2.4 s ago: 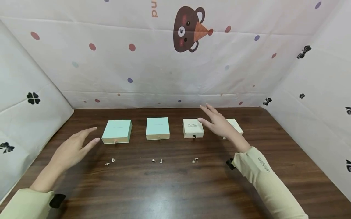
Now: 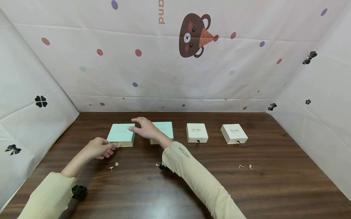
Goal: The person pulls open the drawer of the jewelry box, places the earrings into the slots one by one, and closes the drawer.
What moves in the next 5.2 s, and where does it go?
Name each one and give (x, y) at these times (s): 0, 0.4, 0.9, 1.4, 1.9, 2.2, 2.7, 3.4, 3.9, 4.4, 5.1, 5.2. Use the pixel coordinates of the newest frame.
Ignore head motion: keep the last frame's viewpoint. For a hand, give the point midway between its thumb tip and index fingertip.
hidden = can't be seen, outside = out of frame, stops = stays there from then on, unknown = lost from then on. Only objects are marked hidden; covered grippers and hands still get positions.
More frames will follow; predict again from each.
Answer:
left hand: (114, 149) (118, 149) (118, 150) (118, 151) (117, 151) (116, 152) (115, 154) (113, 159) (112, 161) (112, 163) (110, 166) (110, 167)
right hand: (129, 124) (125, 129) (128, 134) stops

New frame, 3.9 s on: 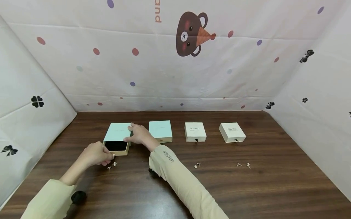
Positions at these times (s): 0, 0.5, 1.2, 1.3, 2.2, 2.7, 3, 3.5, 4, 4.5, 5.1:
small stud earring: (109, 168) (109, 168) (109, 168) (109, 168) hidden hidden hidden (105, 168) (102, 165) (101, 161) (102, 153)
left hand: (110, 161) (110, 163) (108, 166) (108, 167) (107, 173) (103, 171) (103, 171) (105, 171) (102, 169) (103, 165) (104, 156)

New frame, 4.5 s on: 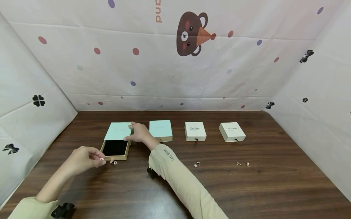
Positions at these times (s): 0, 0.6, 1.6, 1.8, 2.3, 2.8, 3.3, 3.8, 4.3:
small stud earring: (102, 159) (102, 152) (106, 148) (106, 148) (108, 148) (110, 149) stops
left hand: (104, 163) (105, 155) (108, 150) (108, 151) (111, 149) (113, 152) stops

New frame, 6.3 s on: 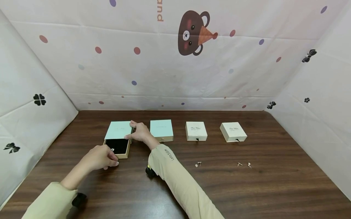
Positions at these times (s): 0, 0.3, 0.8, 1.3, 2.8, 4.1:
small stud earring: hidden hidden hidden (117, 162) (119, 156) (117, 148)
left hand: (117, 166) (116, 168) (115, 166) (118, 166) (120, 158) (118, 150)

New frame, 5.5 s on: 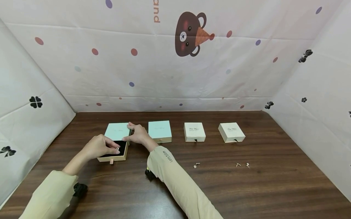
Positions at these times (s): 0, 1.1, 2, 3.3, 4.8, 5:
mint jewelry box drawer: (117, 153) (117, 153) (117, 153) (112, 150) (113, 148) (114, 147)
left hand: (119, 152) (119, 152) (107, 152) (98, 156) (100, 153) (102, 150)

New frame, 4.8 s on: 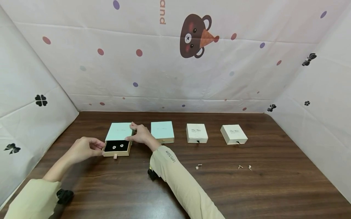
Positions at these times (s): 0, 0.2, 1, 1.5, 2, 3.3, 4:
left hand: (104, 152) (105, 149) (106, 146) (107, 144) (107, 142) (109, 140) (119, 133)

